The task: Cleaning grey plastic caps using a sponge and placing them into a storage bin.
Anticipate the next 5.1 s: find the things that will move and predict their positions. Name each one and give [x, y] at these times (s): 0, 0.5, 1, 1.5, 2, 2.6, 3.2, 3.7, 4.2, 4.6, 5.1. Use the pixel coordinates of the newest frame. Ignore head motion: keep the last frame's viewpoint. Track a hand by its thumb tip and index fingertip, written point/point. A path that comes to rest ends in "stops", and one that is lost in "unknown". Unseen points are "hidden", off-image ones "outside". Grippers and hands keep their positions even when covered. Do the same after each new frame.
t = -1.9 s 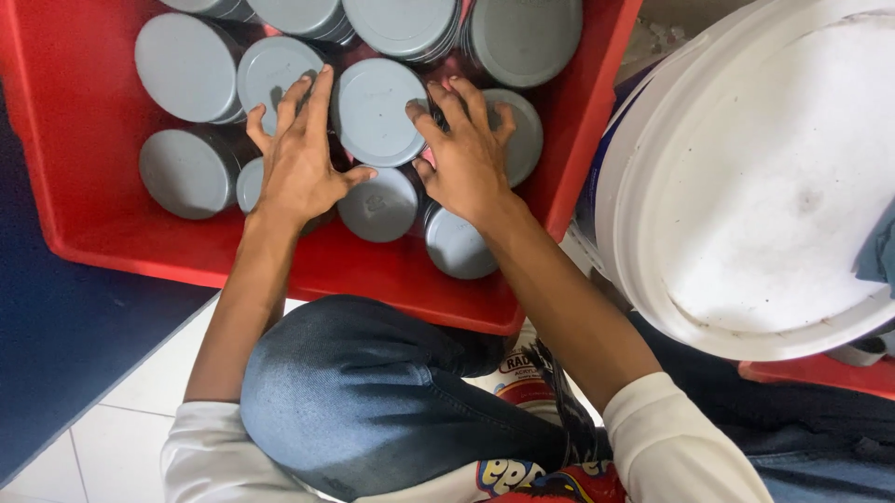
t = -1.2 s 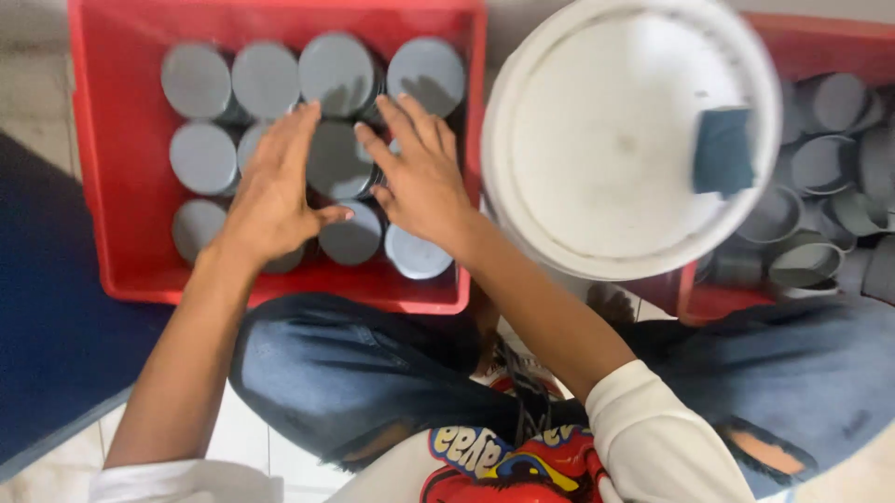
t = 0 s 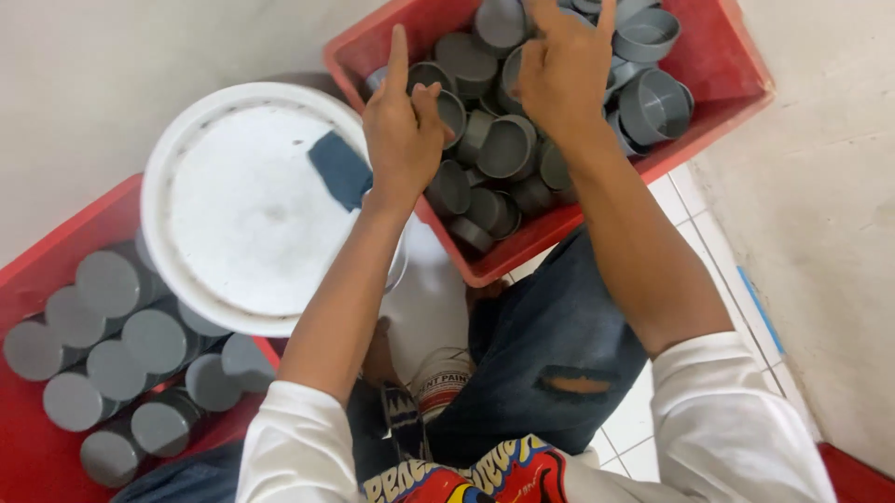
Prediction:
grey plastic cap: [567, 39] [567, 39] [575, 39] [574, 30] [540, 9] outside [254, 171] [257, 221] [242, 228] stops
dark blue sponge: [341, 169] [341, 169] [341, 169] [341, 169] [341, 169] [341, 169] [341, 169] [341, 169] [341, 169] [335, 172] [277, 192]
left hand: [416, 85]/[393, 31] [522, 48]/[512, 16] [575, 80]/[542, 6] [575, 67]/[540, 5] [557, 17]/outside outside/[343, 66] [184, 180]/[178, 183] [200, 235]/[202, 238] [214, 250]/[152, 212] [281, 284]/[169, 206] [280, 283]/[176, 206]
right hand: [555, 40]/outside [614, 33]/[631, 18] [615, 50]/[616, 43] [622, 41]/[608, 33] [587, 40]/outside outside [303, 183]/[330, 198] [289, 228]/[305, 216] [270, 219]/[239, 178] [325, 221]/[318, 168] [268, 214]/[247, 189]

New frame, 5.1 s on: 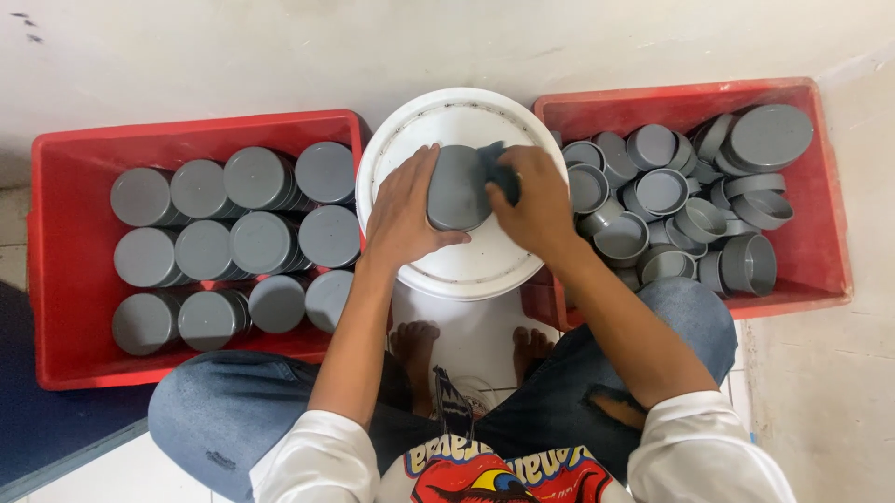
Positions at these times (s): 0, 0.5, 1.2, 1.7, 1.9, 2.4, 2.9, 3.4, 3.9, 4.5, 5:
dark blue sponge: [499, 173] [471, 167] [483, 189] [454, 214] [479, 209] [437, 183] [473, 166] [446, 191] [448, 151] [477, 155] [458, 168]
left hand: [471, 239]/[437, 145] [463, 236]/[431, 145] [460, 236]/[427, 145] [447, 230]/[423, 141] [458, 234]/[421, 141] [460, 231]/[412, 136] [455, 231]/[406, 132] [444, 224]/[405, 135] [460, 234]/[429, 150] [460, 230]/[414, 136] [461, 231]/[429, 151]
right hand: [494, 185]/[501, 160] [498, 215]/[465, 184] [492, 205]/[479, 189] [465, 233]/[449, 221] [488, 227]/[475, 214] [453, 210]/[428, 176] [485, 195]/[467, 172] [437, 232]/[437, 197] [450, 188]/[442, 162] [473, 189]/[469, 165] [459, 207]/[451, 182]

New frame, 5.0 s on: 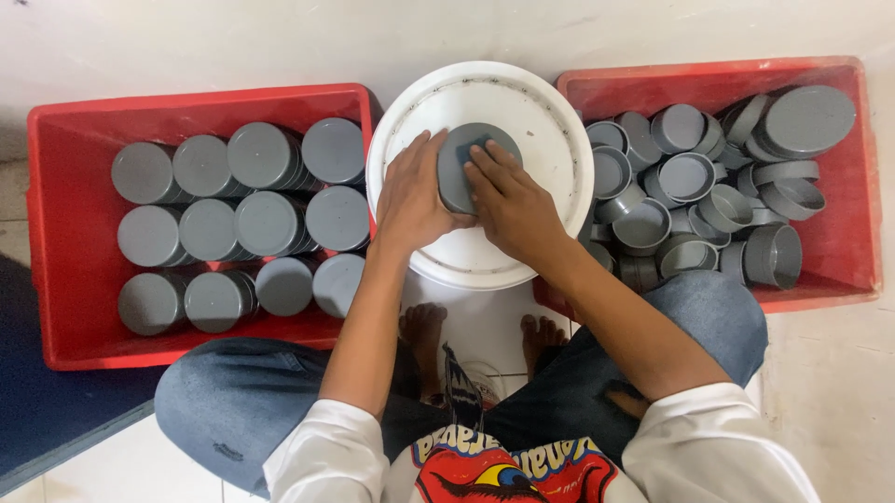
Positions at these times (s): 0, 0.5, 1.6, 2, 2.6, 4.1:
dark blue sponge: [474, 151] [454, 164] [487, 167] [477, 126] [482, 168] [452, 158]
left hand: [477, 220]/[444, 133] [479, 222]/[442, 130] [482, 223]/[444, 130] [481, 224]/[445, 128] [471, 215]/[422, 112] [474, 206]/[418, 110]
right hand: [475, 194]/[468, 167] [460, 194]/[446, 168] [494, 208]/[481, 182] [480, 167]/[470, 141] [482, 210]/[475, 185] [468, 192]/[448, 170]

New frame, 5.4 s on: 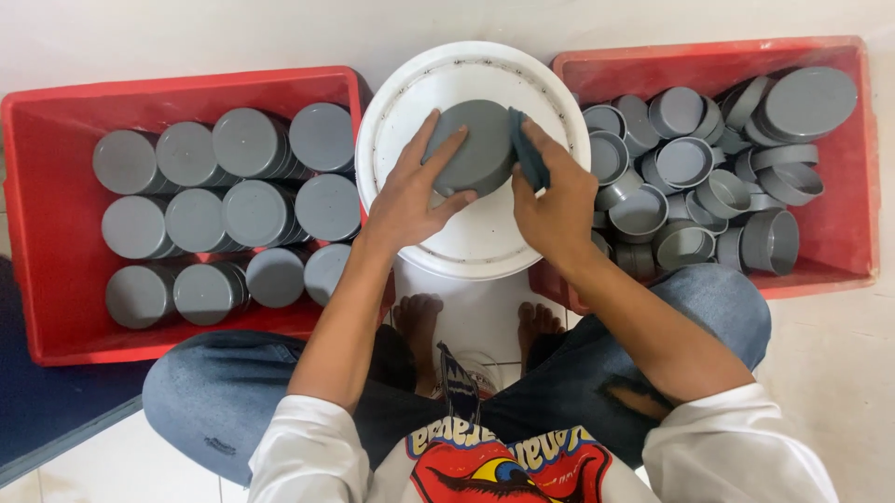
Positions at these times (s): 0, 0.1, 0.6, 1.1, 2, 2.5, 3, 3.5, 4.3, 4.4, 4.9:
dark blue sponge: [527, 149] [511, 152] [521, 131] [522, 152] [560, 148] [502, 145] [449, 151] [477, 135] [461, 161] [464, 168] [523, 174]
left hand: [479, 199]/[465, 130] [469, 184]/[460, 130] [446, 172]/[455, 136] [413, 164]/[435, 128] [469, 206]/[420, 130] [476, 203]/[412, 122] [476, 202]/[412, 122] [476, 205]/[416, 123] stops
right hand: [523, 165]/[528, 125] [513, 179]/[506, 139] [526, 151]/[522, 104] [505, 158]/[495, 127] [564, 156]/[549, 128] [504, 160]/[488, 123] [475, 183]/[447, 162] [490, 160]/[473, 144] [454, 167]/[447, 168] [455, 170]/[450, 177] [527, 171]/[495, 159]

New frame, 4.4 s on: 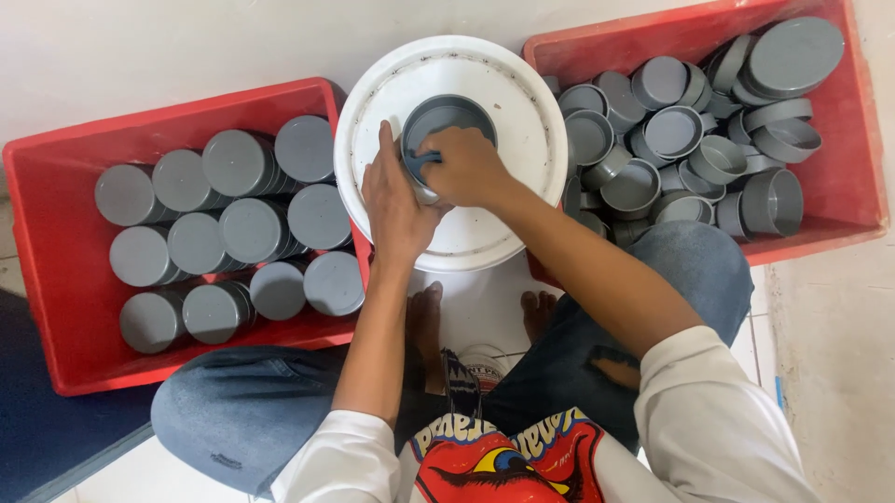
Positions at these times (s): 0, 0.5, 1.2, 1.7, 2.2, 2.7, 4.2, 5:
grey plastic cap: [449, 136] [447, 146] [439, 144] [443, 154] [458, 179] [462, 178] [461, 177] [262, 208]
dark blue sponge: [421, 161] [473, 155] [507, 121] stops
left hand: [448, 196]/[387, 121] [453, 198]/[386, 124] [437, 178]/[360, 130] [410, 170]/[396, 160] [434, 190]/[402, 155] [478, 224]/[414, 137] [461, 230]/[414, 136] [268, 282]/[196, 171]
right hand: [428, 166]/[424, 173] [494, 158]/[463, 149] [492, 154]/[490, 121] [485, 150]/[482, 124] [482, 150]/[477, 105] [484, 132]/[495, 90] [492, 212]/[479, 122] [320, 253]/[282, 186]

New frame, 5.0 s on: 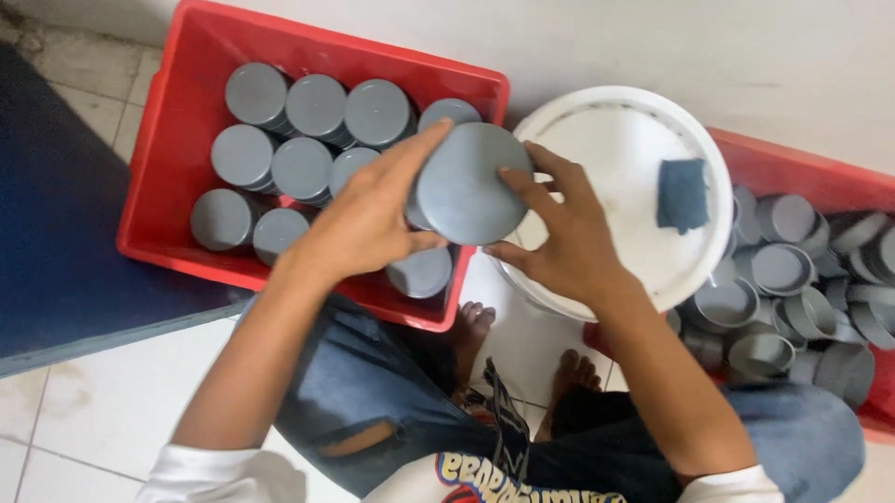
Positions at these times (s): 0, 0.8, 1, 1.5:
grey plastic cap: [473, 183] [337, 235] [339, 237] [344, 232]
left hand: [439, 254]/[447, 126] [321, 275]/[312, 209] [325, 276]/[326, 216] [329, 264]/[336, 220]
right hand: [488, 246]/[502, 172] [359, 267]/[346, 226] [361, 267]/[349, 229] [361, 239]/[349, 222]

